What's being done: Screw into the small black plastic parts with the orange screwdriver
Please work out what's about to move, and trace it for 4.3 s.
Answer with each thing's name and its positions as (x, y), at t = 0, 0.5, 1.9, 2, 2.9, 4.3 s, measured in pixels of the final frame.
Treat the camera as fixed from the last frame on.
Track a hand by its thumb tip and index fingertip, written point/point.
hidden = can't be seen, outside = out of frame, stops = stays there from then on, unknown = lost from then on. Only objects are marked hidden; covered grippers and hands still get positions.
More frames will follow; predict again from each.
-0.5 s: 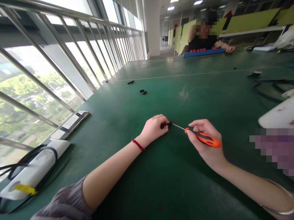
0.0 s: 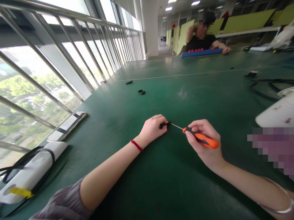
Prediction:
orange and black screwdriver: (198, 136) (197, 136) (194, 132) (193, 131) (191, 132) (192, 134)
small black plastic part: (164, 125) (164, 124) (160, 121) (160, 120) (163, 122) (163, 122)
left hand: (164, 126)/(167, 126) (165, 126)/(167, 126) (163, 122)/(164, 122) (164, 122)/(163, 120) (165, 123)/(165, 121) (164, 124)/(165, 124)
right hand: (186, 133)/(190, 129) (185, 132)/(191, 128) (184, 131)/(185, 127) (184, 131)/(185, 128) (183, 133)/(182, 131) (183, 133)/(180, 133)

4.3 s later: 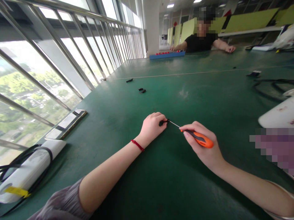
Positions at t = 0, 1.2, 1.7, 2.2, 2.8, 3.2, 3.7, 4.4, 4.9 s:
orange and black screwdriver: (194, 134) (195, 135) (194, 135) (195, 135) (195, 127) (195, 134) (195, 132) (195, 136) (195, 136)
right hand: (185, 133)/(182, 133) (185, 133)/(187, 125) (183, 133)/(186, 128) (184, 133)/(186, 127) (188, 131)/(190, 125) (185, 132)/(187, 126) (185, 133)/(188, 128) (185, 134)/(186, 127) (184, 134)/(186, 130)

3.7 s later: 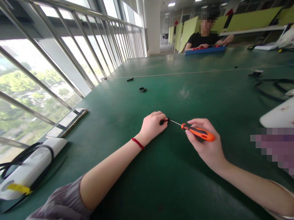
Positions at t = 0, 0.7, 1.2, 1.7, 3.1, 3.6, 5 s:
orange and black screwdriver: (195, 131) (195, 135) (195, 135) (195, 132) (196, 129) (189, 129) (187, 131)
left hand: (166, 122)/(167, 122) (166, 122)/(167, 122) (166, 122)/(167, 123) (165, 122)/(166, 122) (164, 119)/(165, 118) (165, 119)/(166, 118) (172, 134)/(172, 133)
right hand: (186, 132)/(188, 127) (185, 133)/(187, 126) (185, 133)/(187, 129) (186, 131)/(188, 126) (188, 126)/(184, 126) (180, 132)/(177, 128) (178, 134)/(177, 132)

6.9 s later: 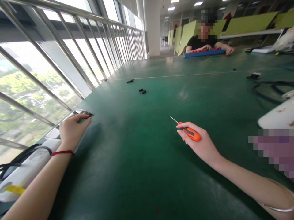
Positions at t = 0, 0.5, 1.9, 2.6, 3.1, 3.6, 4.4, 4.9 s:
orange and black screwdriver: (187, 130) (187, 132) (185, 133) (184, 134) (184, 134) (183, 134) (188, 132) (192, 139)
small black plastic part: (89, 115) (92, 122) (91, 122) (91, 122) (91, 122) (91, 122) (165, 124) (167, 125)
left hand: (91, 119)/(90, 117) (93, 124)/(90, 123) (90, 124)/(87, 122) (91, 123)/(89, 121) (90, 123)/(89, 122) (91, 124)/(90, 122) (169, 126)/(169, 125) (169, 126)/(172, 125)
right hand: (178, 132)/(177, 131) (177, 133)/(176, 132) (175, 136)/(175, 134) (175, 136)/(175, 135) (175, 138)/(174, 136) (175, 138)/(174, 136) (181, 136)/(178, 131) (186, 142)/(184, 135)

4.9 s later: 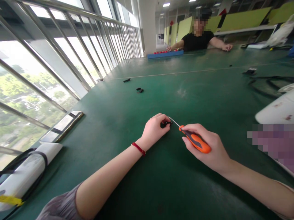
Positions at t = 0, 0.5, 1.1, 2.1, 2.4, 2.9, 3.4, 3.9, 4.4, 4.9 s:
orange and black screwdriver: (192, 137) (200, 141) (201, 140) (204, 137) (205, 140) (199, 136) (198, 135) (198, 134) (198, 129) (198, 133)
right hand: (186, 140)/(183, 133) (192, 141)/(191, 139) (193, 139)/(191, 138) (195, 136)/(196, 131) (192, 137)/(194, 131) (190, 135)/(191, 131) (188, 135)/(190, 130) (191, 135)/(193, 126) stops

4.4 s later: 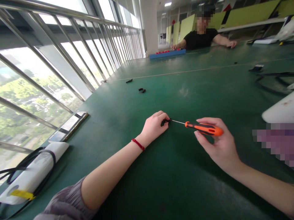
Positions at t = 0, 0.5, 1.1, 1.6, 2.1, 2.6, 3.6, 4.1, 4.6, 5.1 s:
orange and black screwdriver: (200, 128) (201, 132) (200, 135) (200, 134) (201, 134) (200, 132) (201, 132) (201, 135) stops
right hand: (195, 133)/(197, 124) (194, 134)/(197, 123) (191, 136)/(193, 130) (193, 135)/(192, 131) (193, 134)/(194, 129) (194, 135)/(195, 127) (193, 134)/(195, 125) (192, 136)/(194, 126) (190, 137)/(194, 124) (190, 136)/(192, 127)

